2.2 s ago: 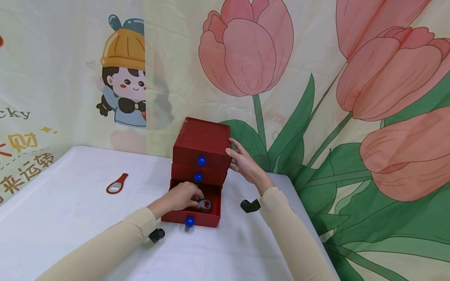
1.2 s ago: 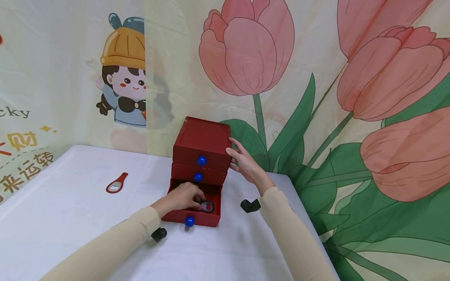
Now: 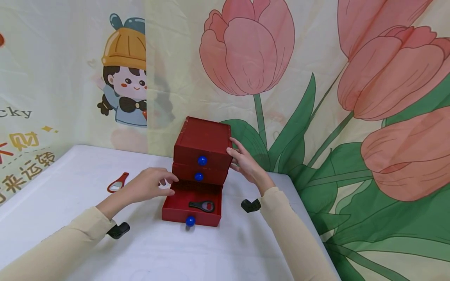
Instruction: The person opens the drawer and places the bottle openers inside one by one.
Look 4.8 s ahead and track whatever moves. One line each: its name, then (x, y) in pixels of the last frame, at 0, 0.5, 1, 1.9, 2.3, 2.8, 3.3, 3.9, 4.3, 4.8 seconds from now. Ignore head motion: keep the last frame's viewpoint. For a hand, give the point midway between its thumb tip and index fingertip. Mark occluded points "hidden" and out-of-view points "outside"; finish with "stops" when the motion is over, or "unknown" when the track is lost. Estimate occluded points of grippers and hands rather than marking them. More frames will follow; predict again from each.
red bottle opener: (117, 183) (117, 183) (117, 183) (119, 182) (121, 183) (123, 186) (126, 188) (139, 187) (153, 187) (169, 191)
left hand: (173, 188) (147, 183) (127, 181) (119, 184) (120, 185) (121, 188) (124, 192) (139, 190) (152, 193) (167, 196)

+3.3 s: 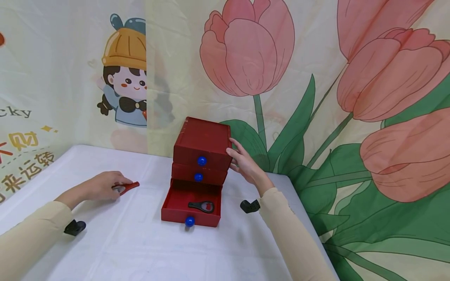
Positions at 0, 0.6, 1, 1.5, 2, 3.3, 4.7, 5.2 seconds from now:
red bottle opener: (125, 188) (139, 187) (153, 187) (168, 191) (183, 196) (184, 202) stops
left hand: (123, 192) (138, 190) (152, 193) (167, 196) (181, 199) (183, 205) (180, 193) (171, 193)

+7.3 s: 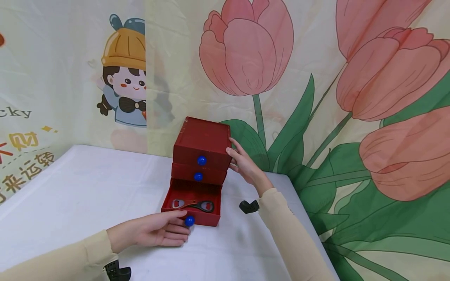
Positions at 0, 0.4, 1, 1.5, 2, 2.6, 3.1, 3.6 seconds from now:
black bottle opener: (202, 206) (202, 206) (203, 201) (204, 198) (205, 195) hidden hidden hidden
red bottle opener: (183, 204) (183, 204) (185, 200) (186, 196) (187, 193) hidden hidden hidden
red drawer with blue knob: (191, 209) (192, 210) (194, 205) (194, 202) (195, 199) (196, 194) (196, 191) (196, 189)
left hand: (182, 221) (188, 222) (191, 216) (192, 212) (193, 208) (193, 201) (194, 196) (194, 193)

